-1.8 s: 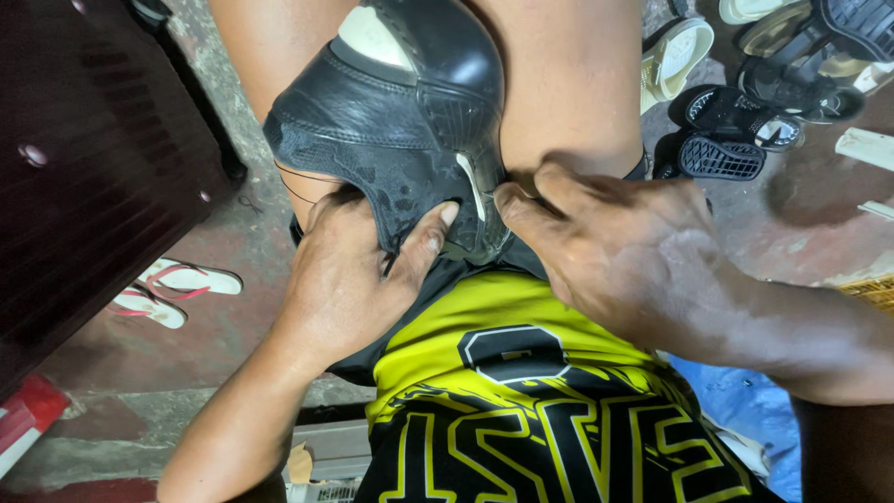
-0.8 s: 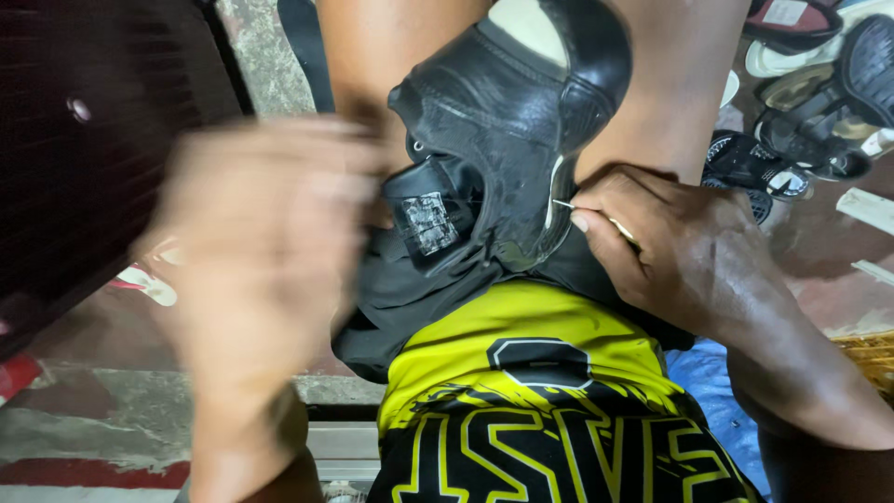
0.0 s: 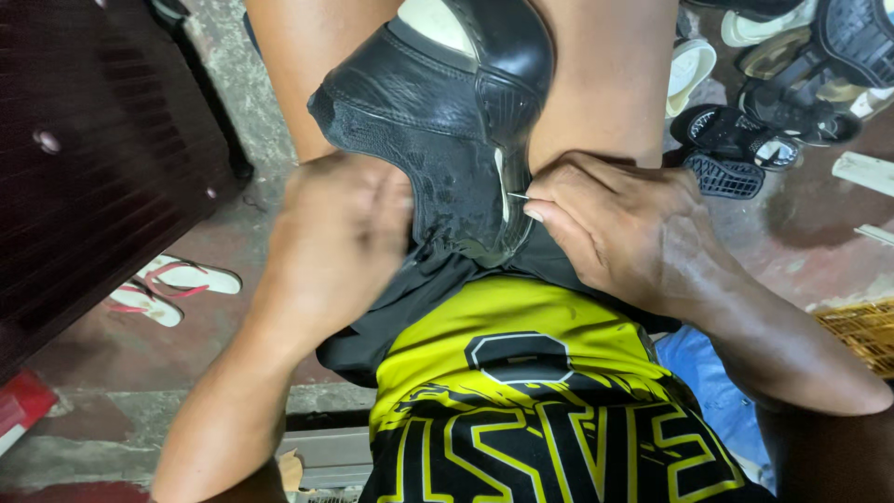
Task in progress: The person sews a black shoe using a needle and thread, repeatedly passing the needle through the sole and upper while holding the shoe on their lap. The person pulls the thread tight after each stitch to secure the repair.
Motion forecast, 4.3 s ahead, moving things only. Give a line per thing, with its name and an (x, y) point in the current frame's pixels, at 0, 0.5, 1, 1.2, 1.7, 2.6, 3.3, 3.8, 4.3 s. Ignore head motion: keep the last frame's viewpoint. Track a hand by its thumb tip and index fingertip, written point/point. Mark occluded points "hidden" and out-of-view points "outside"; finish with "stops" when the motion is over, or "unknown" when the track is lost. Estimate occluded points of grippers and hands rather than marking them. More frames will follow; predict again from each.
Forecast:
black sneaker: (450, 126) (437, 128) (455, 123) (464, 116) (467, 112) (461, 119) (434, 132) (414, 118) (405, 111)
sewing awl needle: (522, 197) (515, 201) (515, 193) (532, 189) (547, 187) (527, 192) (588, 195) hidden hidden
black thread: (289, 172) (281, 171) (292, 172) (301, 168) (304, 168) (300, 168) (550, 185) (540, 201) (482, 209)
left hand: (403, 172)/(393, 192) (383, 221)/(372, 221) (414, 227)/(395, 219) (423, 222)/(401, 211) (432, 211)/(416, 200) (429, 204)/(411, 199) (418, 281)/(430, 288) (518, 223)/(529, 204) (449, 237)/(466, 179)
right hand: (532, 211)/(547, 199) (525, 214)/(538, 201) (546, 210)/(545, 204) (545, 206)/(582, 200) (589, 203)/(587, 180) (543, 208)/(581, 191) (600, 208)/(637, 196) (560, 235)/(583, 216) (536, 261)/(534, 232)

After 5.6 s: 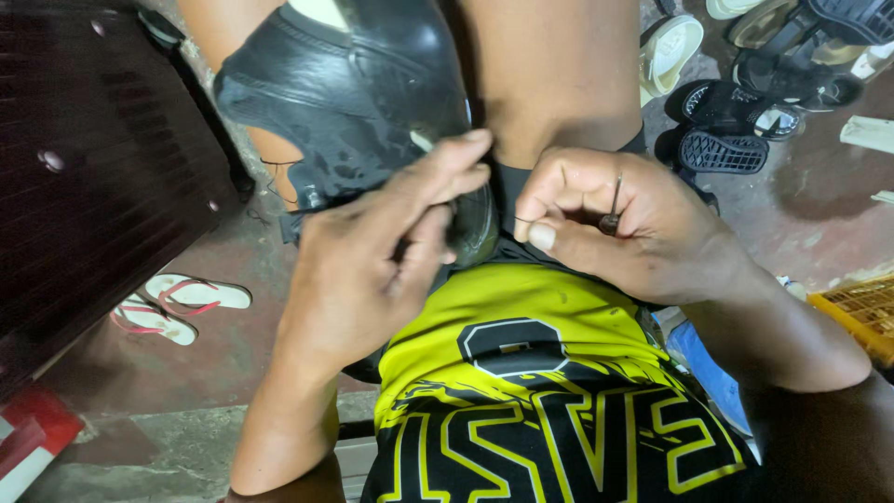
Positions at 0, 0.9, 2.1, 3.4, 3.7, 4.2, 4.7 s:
black sneaker: (363, 109) (345, 108) (345, 116) (337, 123) (346, 123) (371, 106) (390, 98)
sewing awl needle: (612, 212) hidden (506, 200) (486, 200) (483, 209) (478, 228) (514, 216)
black thread: (514, 218) (410, 219) (419, 200) (400, 213) (404, 211) (414, 199) (551, 84)
left hand: (447, 211)/(457, 134) (430, 270)/(348, 124) (430, 279)/(380, 137) (411, 284)/(348, 153) (420, 279)/(363, 146) (462, 258)/(419, 124) (499, 237)/(473, 105)

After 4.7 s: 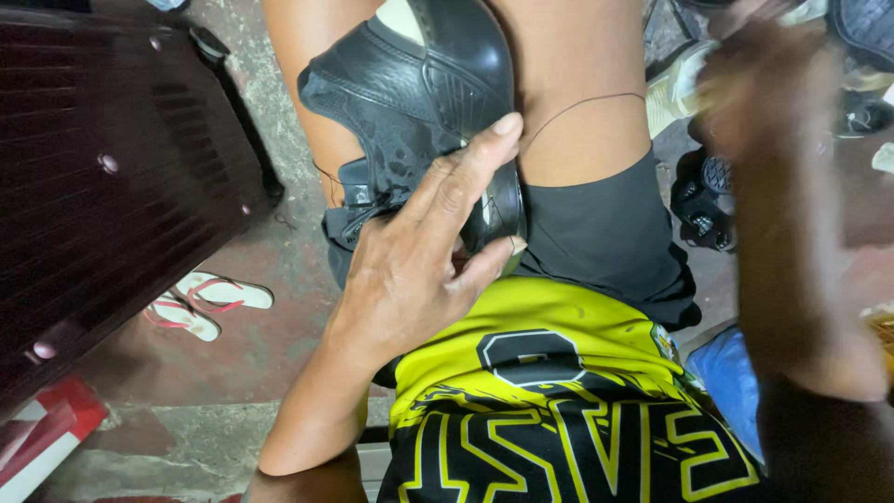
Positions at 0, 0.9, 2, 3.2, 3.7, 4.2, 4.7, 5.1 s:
black sneaker: (419, 119) (423, 130) (515, 109) (418, 137) (436, 134) (424, 154) stops
sewing awl needle: (531, 232) (592, 214) hidden (541, 213) (546, 223) (547, 211) (689, 159) (602, 170)
black thread: (573, 106) (573, 114) (620, 98) (583, 123) (586, 120) (603, 146) (629, 184) (625, 126)
left hand: (516, 251)/(496, 128) (318, 201)/(324, 187) (487, 190)/(482, 189) (321, 175)/(281, 223) (403, 230)/(395, 211) (400, 270)/(388, 244) (403, 273)/(402, 229) (406, 286)/(423, 224)
right hand: (766, 23)/(725, 49) (577, 245)/(560, 180) (546, 225)/(583, 156) (481, 245)/(503, 172) (516, 270)/(539, 157) (533, 239)/(543, 175) (656, 164)/(648, 201) (586, 184)/(585, 216)

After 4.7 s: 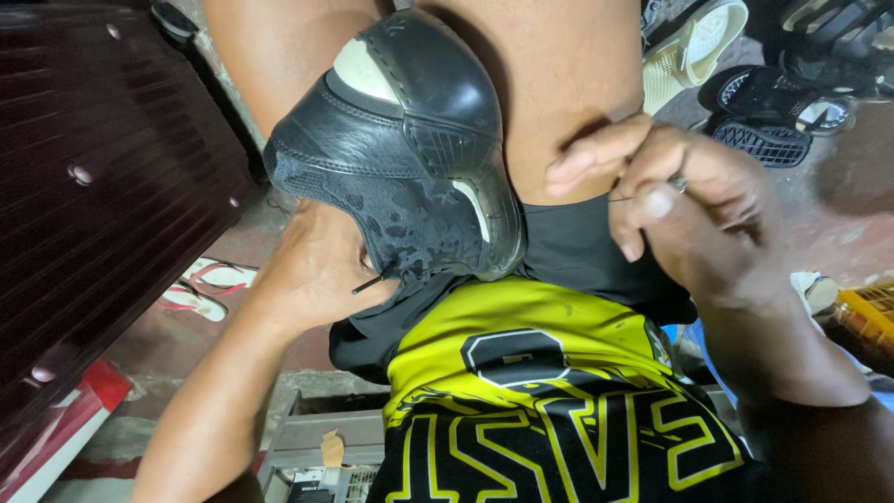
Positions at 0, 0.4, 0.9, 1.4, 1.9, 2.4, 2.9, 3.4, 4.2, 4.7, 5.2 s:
black sneaker: (408, 151) (403, 158) (407, 160) (393, 148) (367, 166) (373, 161) (398, 148) (390, 139) (395, 139) (415, 147) (418, 148)
sewing awl needle: (677, 179) (584, 188) (594, 201) (544, 217) (499, 231) (489, 219) (497, 206) (488, 191) (498, 195) (504, 198) (504, 201)
black thread: (615, 198) (615, 130) (523, 218) (571, 190) (304, 201) (304, 201) (304, 201) (304, 201) hidden hidden hidden
left hand: (392, 273)/(389, 227) (396, 287)/(410, 223) (383, 264)/(382, 234) (428, 248)/(424, 226) (392, 249)/(396, 219) (416, 248)/(416, 227) (439, 237)/(439, 212) (438, 225)/(437, 209) (394, 246)/(375, 236) (358, 247)/(353, 226) (372, 242)/(360, 249)
right hand: (641, 184)/(633, 220) (566, 206)/(568, 233) (605, 159)/(609, 202) (665, 186)/(638, 150) (542, 240)/(520, 215) (536, 242)/(509, 210) (554, 246)/(521, 204) (537, 229)/(510, 189) (497, 210)/(503, 185) (517, 208)/(531, 199) (519, 209)/(533, 204)

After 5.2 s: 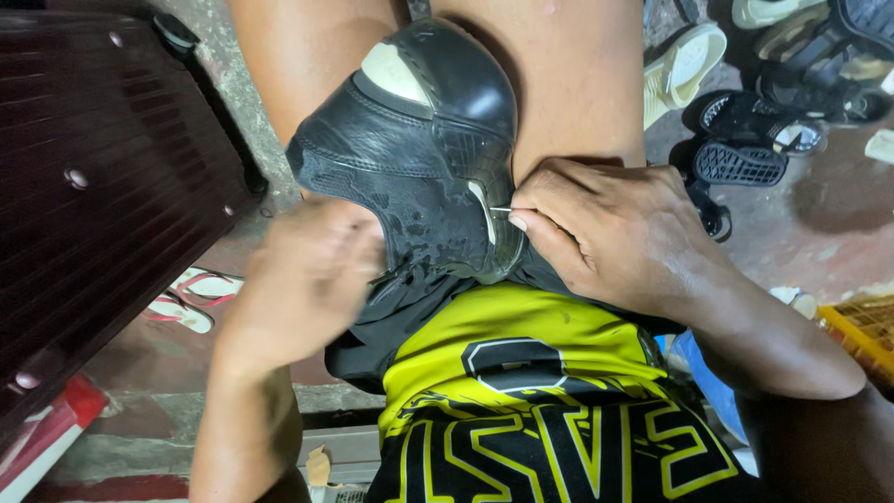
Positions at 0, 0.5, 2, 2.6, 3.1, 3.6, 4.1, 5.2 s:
black sneaker: (422, 156) (412, 154) (453, 131) (452, 137) (446, 136) (434, 138) (366, 172) (366, 172)
sewing awl needle: (506, 210) (495, 203) (523, 179) (585, 218) (507, 193) (572, 167) hidden (555, 266)
black thread: hidden hidden (314, 178) (314, 181) (311, 187) (539, 176) (538, 201) (434, 246)
left hand: (373, 249)/(361, 256) (391, 240)/(385, 222) (423, 214)/(422, 209) (440, 219)/(429, 208) (423, 234)/(412, 224) (427, 205)/(414, 199) (522, 293)/(500, 275) (359, 260)/(352, 241)
right hand: (520, 218)/(534, 213) (505, 216)/(521, 205) (522, 205)/(583, 185) (548, 202)/(548, 230) (538, 207)/(544, 191) (584, 187)/(628, 159) (581, 204)/(621, 191) (496, 239)/(482, 215)

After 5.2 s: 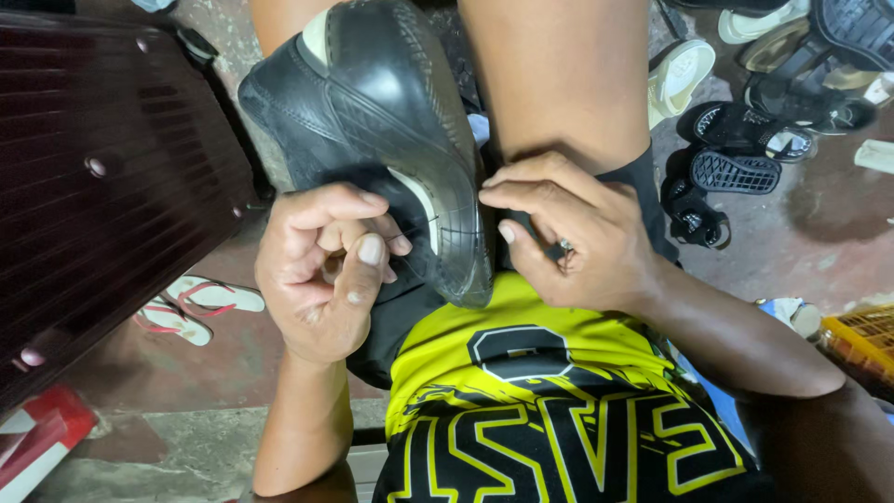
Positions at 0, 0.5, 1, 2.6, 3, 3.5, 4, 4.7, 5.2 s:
black sneaker: (380, 140) (380, 140) (391, 136) (417, 116) (405, 113) (421, 125) (427, 128) (427, 132) (423, 137)
sewing awl needle: (563, 246) (570, 228) (560, 268) hidden hidden (567, 214) (546, 220) (547, 218) (541, 215)
black thread: (444, 224) (465, 224) (479, 214) (568, 133) (575, 126) (590, 120) (589, 130) (590, 132) (598, 137)
left hand: (372, 235)/(365, 215) (393, 233)/(395, 211) (414, 231)/(426, 208) (515, 239)/(491, 104) (502, 234)/(470, 99) (420, 206)/(424, 150) (395, 235)/(380, 217) (398, 232)/(361, 231) (269, 179)/(239, 203)
right hand: (504, 222)/(491, 196) (519, 234)/(520, 230) (514, 218)/(514, 202) (787, 4)/(777, 15) (663, 172)/(666, 131) (552, 216)/(530, 164) (477, 249)/(506, 167) (482, 247)/(508, 170) (489, 248)/(514, 169)

